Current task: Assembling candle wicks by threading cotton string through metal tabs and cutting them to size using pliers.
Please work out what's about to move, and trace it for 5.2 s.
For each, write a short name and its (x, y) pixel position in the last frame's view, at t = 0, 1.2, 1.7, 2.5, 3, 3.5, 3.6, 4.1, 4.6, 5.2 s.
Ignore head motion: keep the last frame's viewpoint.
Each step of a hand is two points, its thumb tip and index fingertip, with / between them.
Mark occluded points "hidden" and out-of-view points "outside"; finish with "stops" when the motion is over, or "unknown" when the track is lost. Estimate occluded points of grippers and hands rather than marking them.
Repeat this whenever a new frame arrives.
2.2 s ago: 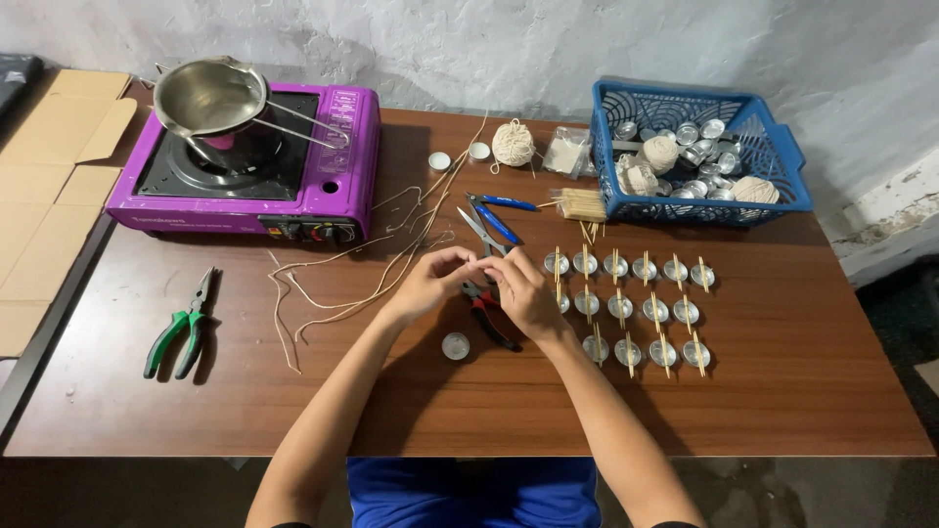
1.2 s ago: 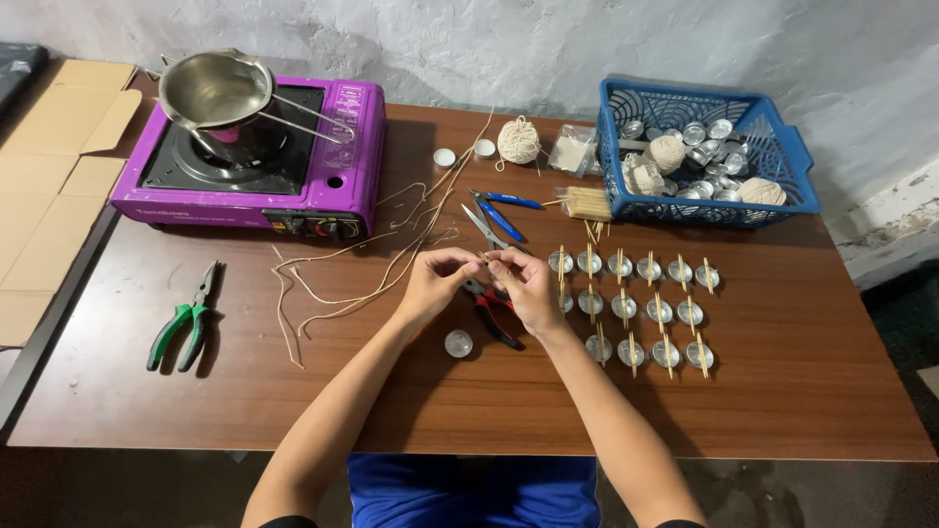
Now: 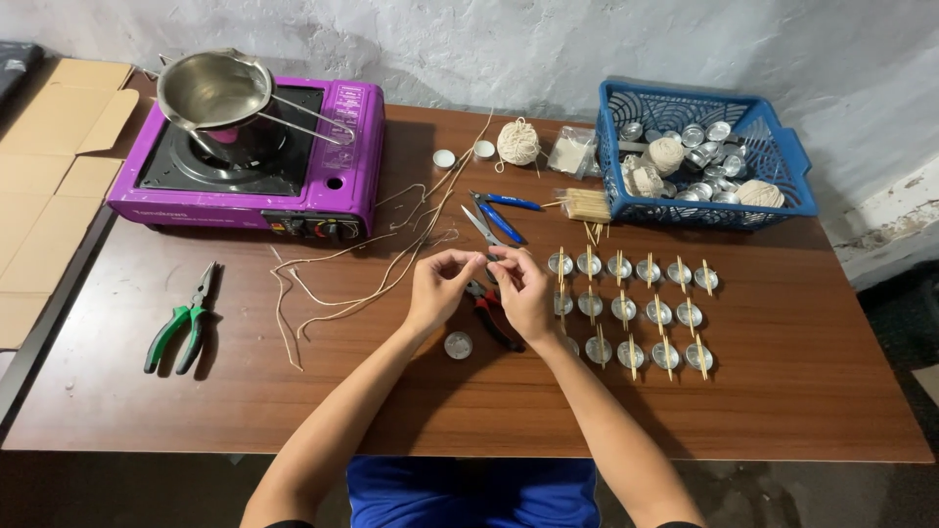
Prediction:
red-handled needle-nose pliers: (484, 304) (484, 304) (485, 299) (492, 274) (494, 278) (494, 284) (494, 284) (505, 279) stops
wooden stick wick holder: (487, 260) (458, 235) (455, 230) (455, 240) (459, 245) (461, 250) (460, 250) (473, 246) (483, 241) (479, 241)
left hand: (488, 259)/(487, 258) (458, 241)/(464, 227) (456, 239)/(442, 225) (459, 245)/(449, 221) (463, 252)/(451, 223) (468, 255)/(457, 226) (468, 253)/(457, 226) (452, 252)/(456, 246) (452, 248)/(449, 242) (467, 245)/(461, 233)
right hand: (493, 263)/(490, 249) (492, 343)/(511, 319) (489, 331)/(509, 328) (506, 290)/(515, 310) (487, 300)/(503, 266) (494, 294)/(498, 325) (496, 295)/(499, 323) (506, 288)/(506, 321) (514, 285)/(503, 308) (515, 284)/(499, 305)

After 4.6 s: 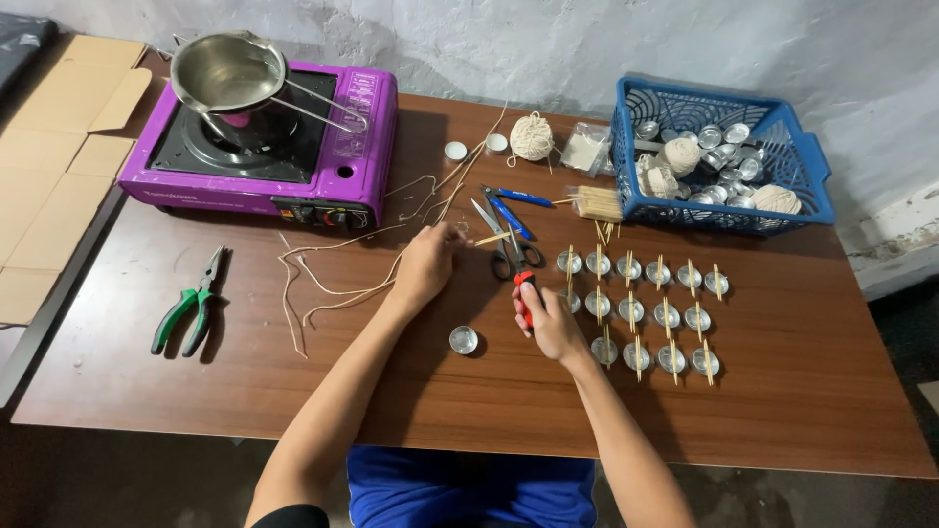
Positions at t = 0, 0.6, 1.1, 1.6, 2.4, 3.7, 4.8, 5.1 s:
left hand: (462, 243)/(458, 237) (477, 241)/(472, 228) (478, 243)/(470, 233) (479, 248)/(471, 245) (476, 251)/(482, 244) stops
right hand: (523, 284)/(511, 305) (524, 283)/(506, 302) (524, 283)/(506, 303) (520, 285)/(504, 306) (517, 288)/(501, 308) (509, 293)/(504, 317) stops

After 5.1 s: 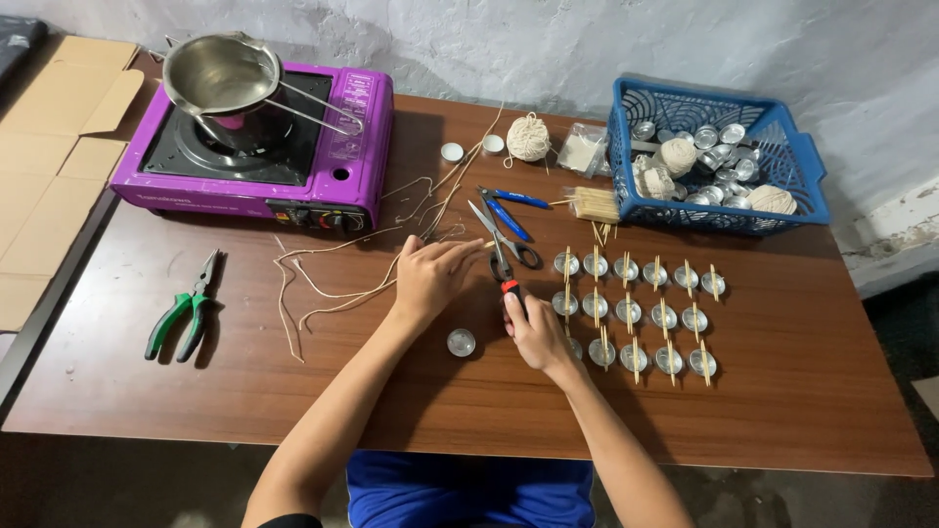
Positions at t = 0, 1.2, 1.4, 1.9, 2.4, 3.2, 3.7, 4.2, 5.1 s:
red-handled needle-nose pliers: (508, 285) (503, 285) (502, 284) (502, 285) (503, 283) (503, 283) (502, 284) (489, 292) (474, 278)
wooden stick wick holder: (483, 246) (475, 246) (474, 245) (474, 245) (475, 247) (475, 247) (474, 246) (447, 218) (477, 253)
left hand: (479, 252)/(485, 243) (472, 252)/(467, 255) (470, 250)/(465, 253) (473, 250)/(469, 252) (472, 250)/(467, 255) (472, 249)/(465, 255) (471, 250)/(466, 256) (438, 227)/(438, 222) (456, 257)/(472, 253)
right hand: (508, 296)/(506, 324) (507, 298)/(502, 301) (504, 297)/(501, 316) (505, 294)/(510, 322) (507, 295)/(507, 322) (506, 294)/(507, 315) (505, 297)/(506, 314) (490, 311)/(502, 319) (483, 258)/(480, 246)

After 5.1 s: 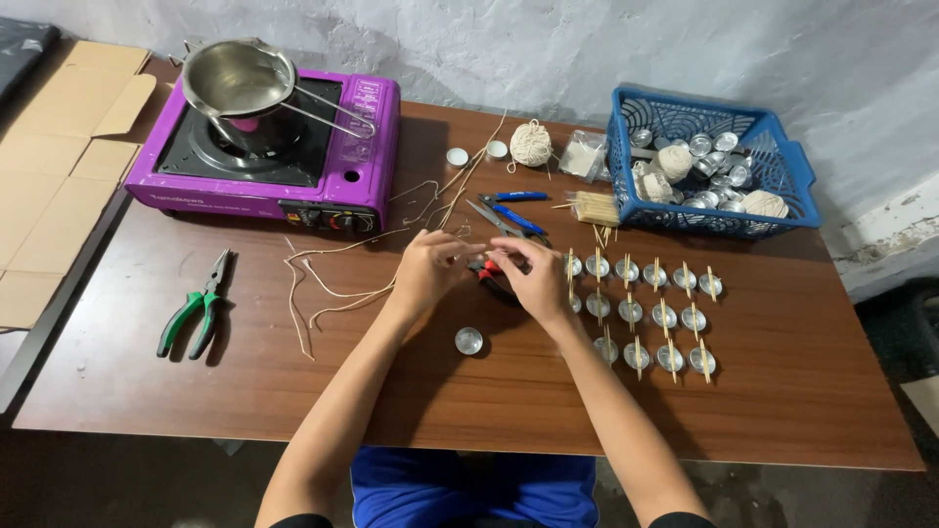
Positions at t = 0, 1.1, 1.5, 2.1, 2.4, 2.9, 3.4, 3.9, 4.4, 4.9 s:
wooden stick wick holder: (486, 251) (470, 333) (467, 346) (469, 346) (468, 347) (470, 348) (469, 346) (510, 325) (674, 245) (699, 222)
aluminium tealight cup: (469, 340) (469, 340) (469, 340) (469, 340) (469, 340) (469, 341) (470, 341) (504, 322) (670, 246) (699, 220)
left hand: (466, 255)/(481, 250) (464, 354)/(451, 341) (470, 366)/(446, 356) (470, 365)/(447, 356) (471, 366)/(448, 356) (454, 355)/(446, 331) (459, 353)/(457, 332) (455, 338)/(451, 320) (453, 278)/(441, 273) (441, 255)/(436, 256)
right hand: (492, 256)/(490, 244) (470, 317)/(468, 306) (469, 327)/(463, 315) (465, 328)/(461, 316) (467, 328)/(461, 316) (493, 356)/(486, 330) (477, 359)/(474, 332) (508, 342)/(509, 316) (669, 277)/(671, 252) (688, 256)/(684, 236)

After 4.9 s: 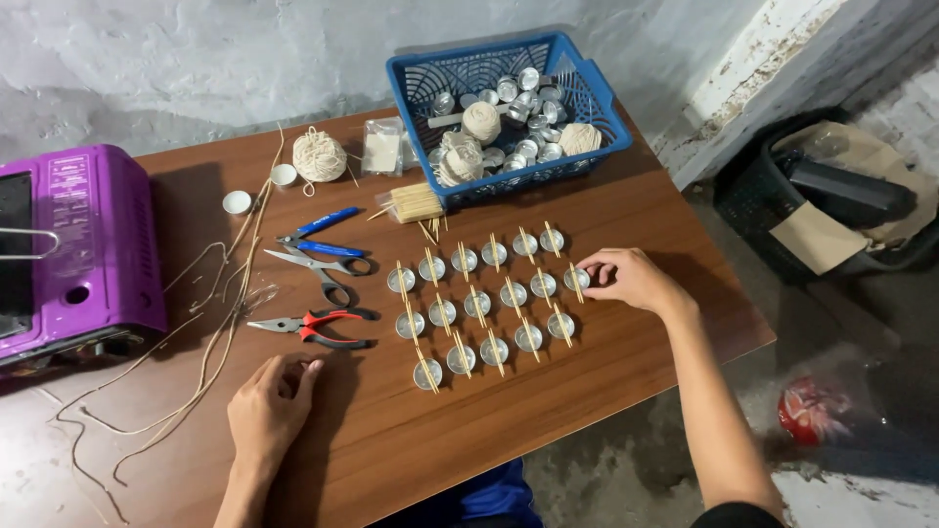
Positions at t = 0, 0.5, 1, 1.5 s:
left hand: (314, 366)/(309, 366) (328, 357)/(325, 353) (378, 341)/(372, 342) (408, 345)/(398, 351)
right hand: (586, 296)/(579, 274) (597, 290)/(589, 264) (570, 141)/(568, 139) (573, 136)/(544, 135)

